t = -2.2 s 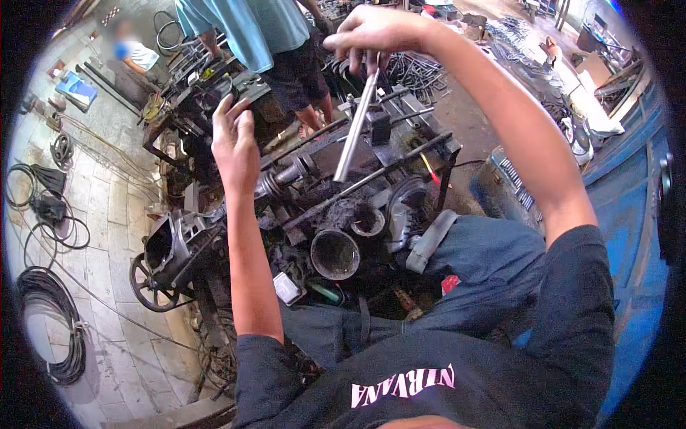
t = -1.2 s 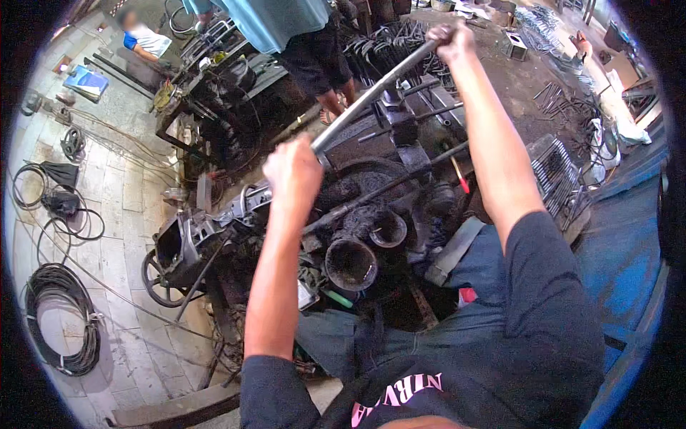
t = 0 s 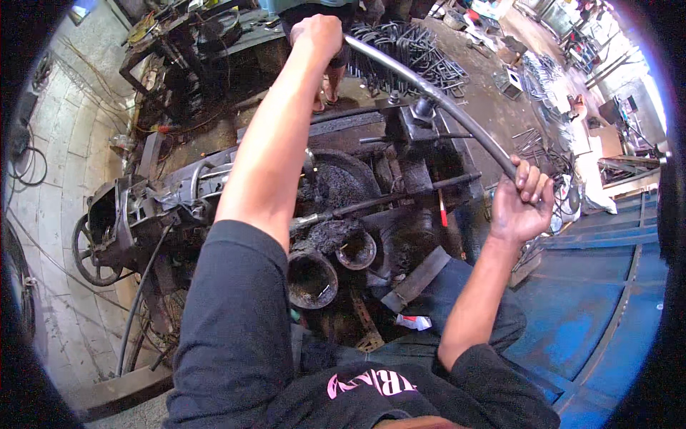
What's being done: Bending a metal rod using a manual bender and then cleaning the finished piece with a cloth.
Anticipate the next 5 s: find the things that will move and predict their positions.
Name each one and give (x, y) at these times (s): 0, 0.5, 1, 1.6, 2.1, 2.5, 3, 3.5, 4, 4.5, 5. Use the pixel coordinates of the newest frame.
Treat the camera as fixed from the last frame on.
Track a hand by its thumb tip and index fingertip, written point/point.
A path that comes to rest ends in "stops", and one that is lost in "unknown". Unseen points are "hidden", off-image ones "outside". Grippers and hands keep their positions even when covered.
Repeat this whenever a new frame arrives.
long shiny metal bar: (434, 94) (447, 105) (451, 111) (447, 121) (433, 113) (434, 100) (447, 106) stops
thin dark metal rod: hidden hidden hidden hidden hidden hidden hidden (90, 238) (51, 171) (55, 179) (83, 155)
left hand: (332, 31)/(330, 30) (371, 18)/(367, 12) (395, 27)/(351, 21) (401, 33)/(360, 12) (176, 329)/(164, 320) (283, 302)/(263, 271) (286, 291)/(267, 266) (135, 301)/(119, 294) (79, 225)/(79, 227) (87, 265)/(89, 261) (82, 243)/(83, 244)
right hand: (552, 182)/(539, 204) (524, 224)/(513, 239) (490, 195)/(476, 175) (458, 202)/(460, 188) (462, 174)/(454, 164) (483, 165)/(470, 154) (489, 179)/(478, 180) (54, 208)/(77, 220) (44, 177)/(64, 180) (37, 168)/(54, 179) (67, 127)/(80, 149)

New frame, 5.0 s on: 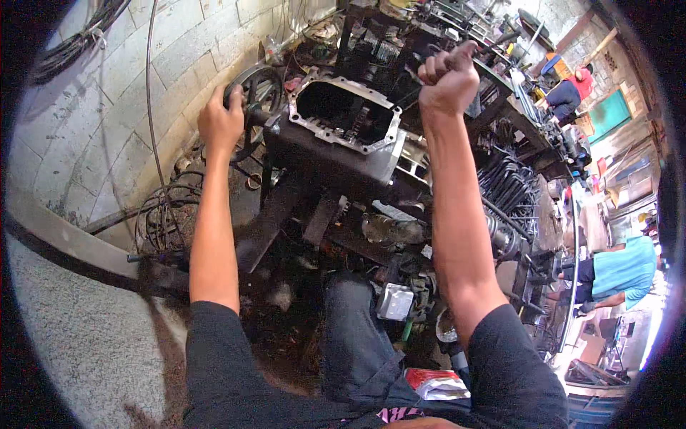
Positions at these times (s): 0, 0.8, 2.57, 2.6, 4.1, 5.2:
thin dark metal rod: (445, 70) (388, 63) hidden hidden hidden hidden
left hand: (240, 84)/(230, 85) (237, 91)/(230, 89) (413, 277)/(410, 269) (418, 278)/(415, 271) (392, 285)/(390, 270) (394, 286)/(393, 274)
right hand: (475, 42)/(454, 65) (387, 25)/(370, 36) (473, 320)/(474, 315) (474, 320)/(475, 316) (540, 236)/(531, 230) (543, 238)/(534, 228)

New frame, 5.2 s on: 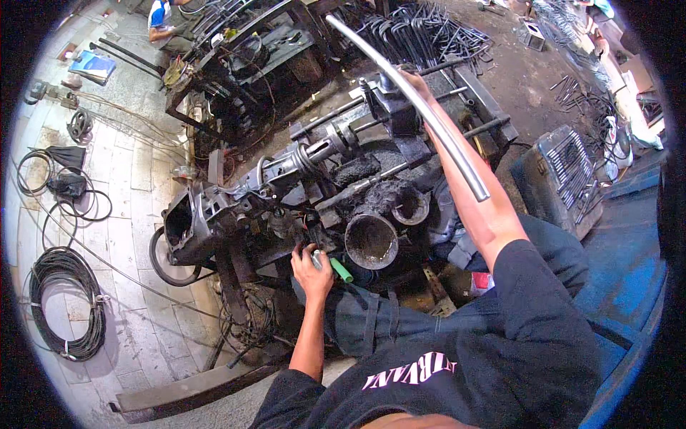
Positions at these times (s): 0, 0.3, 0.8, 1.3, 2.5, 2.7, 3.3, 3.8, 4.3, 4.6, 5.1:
long shiny metal bar: (414, 99) (414, 99) (414, 99) (416, 94) (420, 109) (421, 98) (428, 100) (428, 104) (430, 103) stops
dark gray cloth: hidden hidden (441, 205) (433, 135) (394, 120) (398, 117) (397, 118) (398, 120) (396, 117) (413, 116) (421, 120)
left hand: (322, 253)/(313, 246) (322, 252)/(314, 245) (320, 249)/(312, 245) (322, 247)/(312, 243) (320, 246)/(312, 244) (321, 244)/(313, 241) (317, 243)/(312, 238) (316, 242)/(309, 236) (304, 244)/(306, 234) (295, 243)/(303, 234) (314, 249)/(304, 240)
right hand: (395, 69)/(382, 73) (392, 72)/(385, 73) (472, 167)/(459, 157) (425, 146)/(430, 102) (392, 94)/(383, 63) (386, 83)/(383, 55) (385, 82)/(383, 49) (381, 81)/(381, 53) (376, 86)/(382, 52) (374, 87)/(381, 51) (372, 83)/(384, 59)

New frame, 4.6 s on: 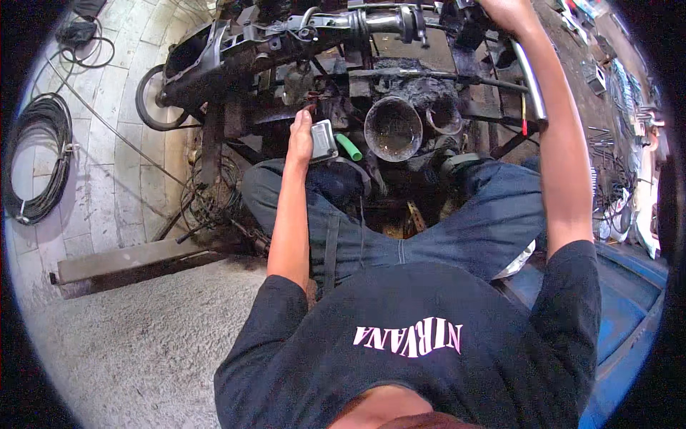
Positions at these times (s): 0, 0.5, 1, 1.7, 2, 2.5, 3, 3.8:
long shiny metal bar: (513, 41) (513, 43) (516, 44) (503, 43) (506, 46) (499, 44) stops
dark gray cloth: (493, 39) (497, 47) (500, 47) (470, 32) (472, 32) (471, 30) (470, 28) (480, 15)
left hand: (306, 110)/(317, 107) (326, 122)/(318, 110) stops

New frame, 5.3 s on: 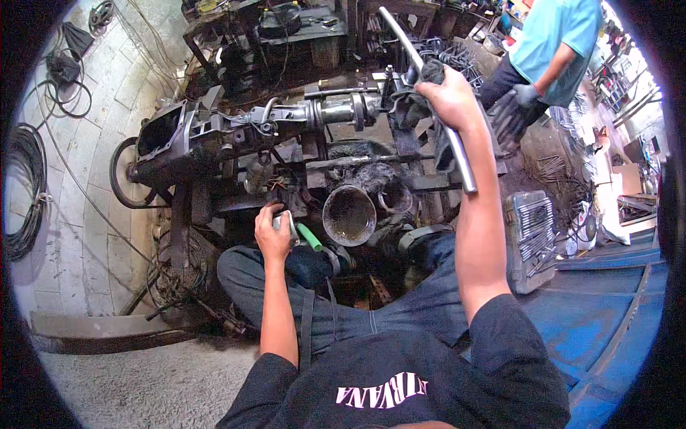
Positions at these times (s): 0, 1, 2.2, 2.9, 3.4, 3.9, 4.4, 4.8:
long shiny metal bar: (434, 91) (426, 97) (430, 96) (430, 100) (432, 103) (426, 107) stops
dark gray cloth: (416, 102) (409, 98) (412, 98) (413, 113) (440, 134) (430, 133) stops
right hand: (417, 86)/(423, 77) (410, 85)/(421, 75) (414, 86)/(417, 77) (422, 103)/(426, 89) (434, 142)/(440, 113) stops

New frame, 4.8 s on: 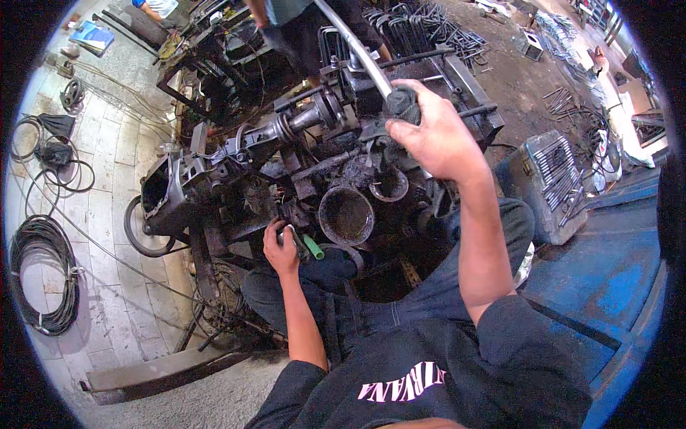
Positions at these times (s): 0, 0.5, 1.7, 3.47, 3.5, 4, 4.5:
long shiny metal bar: (384, 86) (383, 87) (377, 87) (375, 61) stops
dark gray cloth: (400, 109) (399, 111) (398, 114) (274, 205) stops
thin dark metal rod: hidden hidden hidden hidden hidden (247, 166) (217, 112)
left hand: (285, 228)/(281, 223) (285, 228)/(280, 222) (301, 231)/(285, 221) (307, 233)/(282, 216) (307, 232)/(281, 216) (305, 229)/(288, 218) (226, 248)/(210, 240)
right hand: (393, 123)/(396, 90) (390, 126)/(393, 92) (388, 126)/(392, 92) (350, 188)/(353, 177) (352, 181)/(354, 170) (262, 179)/(261, 172) (207, 69)/(203, 72)

